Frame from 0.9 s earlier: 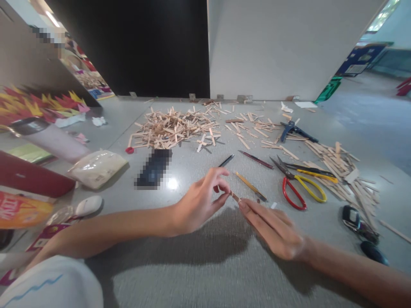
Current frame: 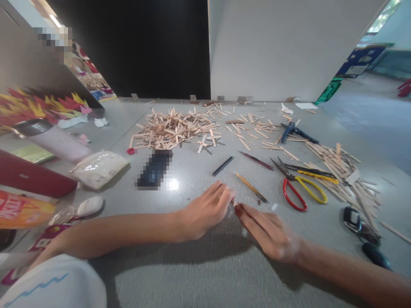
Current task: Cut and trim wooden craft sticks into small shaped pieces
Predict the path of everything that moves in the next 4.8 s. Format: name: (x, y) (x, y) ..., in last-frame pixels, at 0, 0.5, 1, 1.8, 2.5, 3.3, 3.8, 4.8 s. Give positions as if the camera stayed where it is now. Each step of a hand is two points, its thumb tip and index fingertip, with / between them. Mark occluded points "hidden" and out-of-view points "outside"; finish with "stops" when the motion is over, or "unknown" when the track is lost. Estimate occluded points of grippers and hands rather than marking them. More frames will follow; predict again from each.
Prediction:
wooden craft stick: (232, 203) (234, 205) (231, 199) (233, 190) (241, 195) (235, 216) (232, 222) (227, 172)
left hand: (215, 205)/(234, 207) (212, 206)/(232, 212) (221, 201)/(224, 207) (231, 192)/(230, 183) (236, 196)/(233, 206) (248, 215)/(232, 222) (242, 222)/(235, 228) (229, 180)/(232, 175)
right hand: (251, 221)/(236, 213) (250, 222)/(236, 213) (250, 216)/(237, 209) (247, 205)/(237, 199) (248, 188)/(248, 198) (245, 199)/(246, 208) (245, 203)/(247, 214) (277, 175)/(282, 180)

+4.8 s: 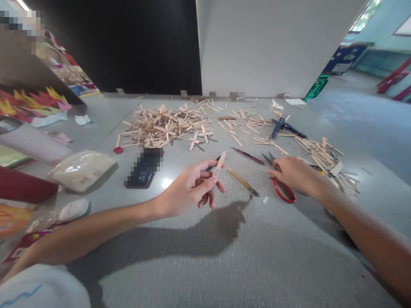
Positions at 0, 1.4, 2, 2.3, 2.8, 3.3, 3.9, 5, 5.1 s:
wooden craft stick: (218, 169) (225, 193) (226, 198) (227, 199) (229, 200) (228, 200) (228, 202) (230, 202) (231, 204)
yellow and black pencil: (243, 182) (243, 182) (250, 177) (240, 183) (238, 185) (244, 186) (245, 192) (247, 196) (248, 197)
dark red craft knife: (248, 156) (251, 162) stops
left hand: (221, 176)/(224, 171) (220, 205)/(232, 191) (226, 214)/(230, 191) (227, 213)/(234, 191) (230, 217)/(237, 192) (230, 218)/(236, 191) (230, 216)/(237, 196) (234, 219)/(238, 188) (234, 220)/(238, 183)
right hand: (268, 169)/(273, 174) (256, 168)/(249, 167) (247, 184)/(246, 189) (242, 193)/(241, 196) (230, 187)/(234, 199) (227, 194)/(237, 204) (228, 193)/(240, 206) stops

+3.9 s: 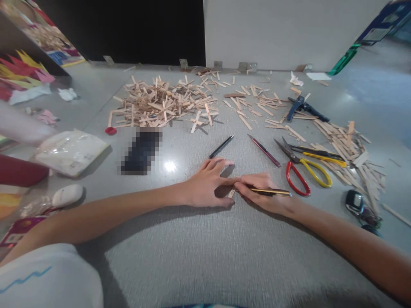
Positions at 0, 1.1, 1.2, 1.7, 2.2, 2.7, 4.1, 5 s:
left hand: (234, 206)/(243, 185) (238, 210)/(245, 177) (238, 210)/(245, 171) (239, 211)/(244, 166) (238, 209)/(244, 164) (238, 209)/(243, 167) (221, 181)/(241, 162) (236, 211)/(245, 167)
right hand: (234, 184)/(247, 197) (236, 182)/(246, 197) (236, 183)/(245, 197) (236, 182)/(244, 196) (236, 185)/(245, 199) (237, 182)/(243, 198) (244, 173)/(248, 193) (238, 183)/(243, 199)

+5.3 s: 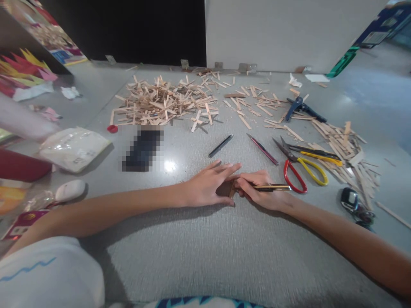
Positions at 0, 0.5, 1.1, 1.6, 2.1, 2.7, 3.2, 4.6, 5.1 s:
wooden craft stick: (232, 191) (232, 193) (232, 192) (233, 192) (233, 192) (232, 191) (232, 192) (229, 183) (233, 191)
left hand: (235, 209)/(243, 165) (236, 206)/(244, 161) (237, 208)/(243, 161) (238, 209)/(243, 163) (238, 207)/(242, 159) (238, 207)/(243, 160) (238, 207)/(243, 161) (228, 195)/(236, 167) (234, 207)/(243, 164)
right hand: (236, 180)/(241, 195) (235, 183)/(240, 198) (236, 180)/(244, 197) (235, 180)/(242, 196) (234, 183)/(244, 198) (236, 179)/(244, 196) (234, 183)/(244, 197) (240, 170)/(246, 188) (237, 178)/(244, 192)

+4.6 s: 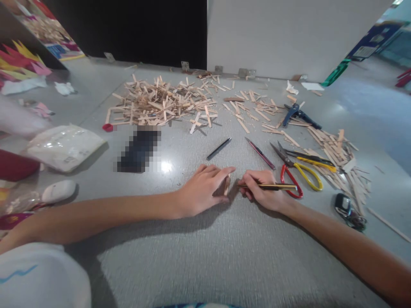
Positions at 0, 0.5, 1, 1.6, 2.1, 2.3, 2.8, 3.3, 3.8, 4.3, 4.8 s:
wooden craft stick: (227, 187) (230, 195) stops
yellow and black pencil: (266, 187) (263, 190) (263, 192) (265, 199) (266, 194) (266, 195) (266, 195) (266, 196) (266, 195) (267, 196) (269, 197)
left hand: (226, 199)/(234, 170) (231, 211)/(241, 167) (231, 211)/(240, 168) (231, 210)/(238, 166) (238, 213)/(242, 169) (238, 213)/(242, 169) (238, 214)/(243, 169) (236, 214)/(245, 170) (236, 214)/(242, 162) stops
right hand: (239, 174)/(244, 192) (235, 182)/(241, 196) (234, 184)/(242, 199) (234, 184)/(244, 201) (236, 183)/(244, 200) stops

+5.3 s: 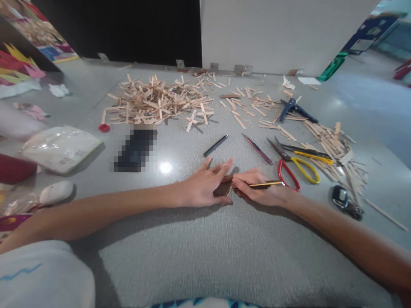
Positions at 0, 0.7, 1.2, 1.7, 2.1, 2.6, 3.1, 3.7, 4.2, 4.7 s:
wooden craft stick: (229, 190) (224, 179) (226, 160) (216, 157) (219, 159) (223, 160) (225, 163) stops
yellow and black pencil: (259, 185) (288, 154) stops
dark red craft knife: (258, 149) (258, 149) (248, 152) (252, 173) (242, 176) (240, 173) (240, 174) (241, 177) (241, 174) (244, 173)
left hand: (234, 204)/(237, 159) (215, 181)/(214, 183) (218, 168)/(225, 167) (223, 162)/(221, 162) (225, 164)/(224, 164) (228, 169)/(228, 166) (228, 175)/(232, 167) (223, 179)/(228, 167) (220, 170)/(226, 169) (224, 167)/(220, 178)
right hand: (231, 179)/(243, 195) (288, 147)/(278, 152) (257, 157)/(252, 158) (248, 177)/(248, 183) (245, 180)/(250, 193) (245, 181)/(236, 172) (243, 182)/(236, 171) (247, 184)/(239, 173) (247, 180)/(241, 172) (248, 179)/(242, 171)

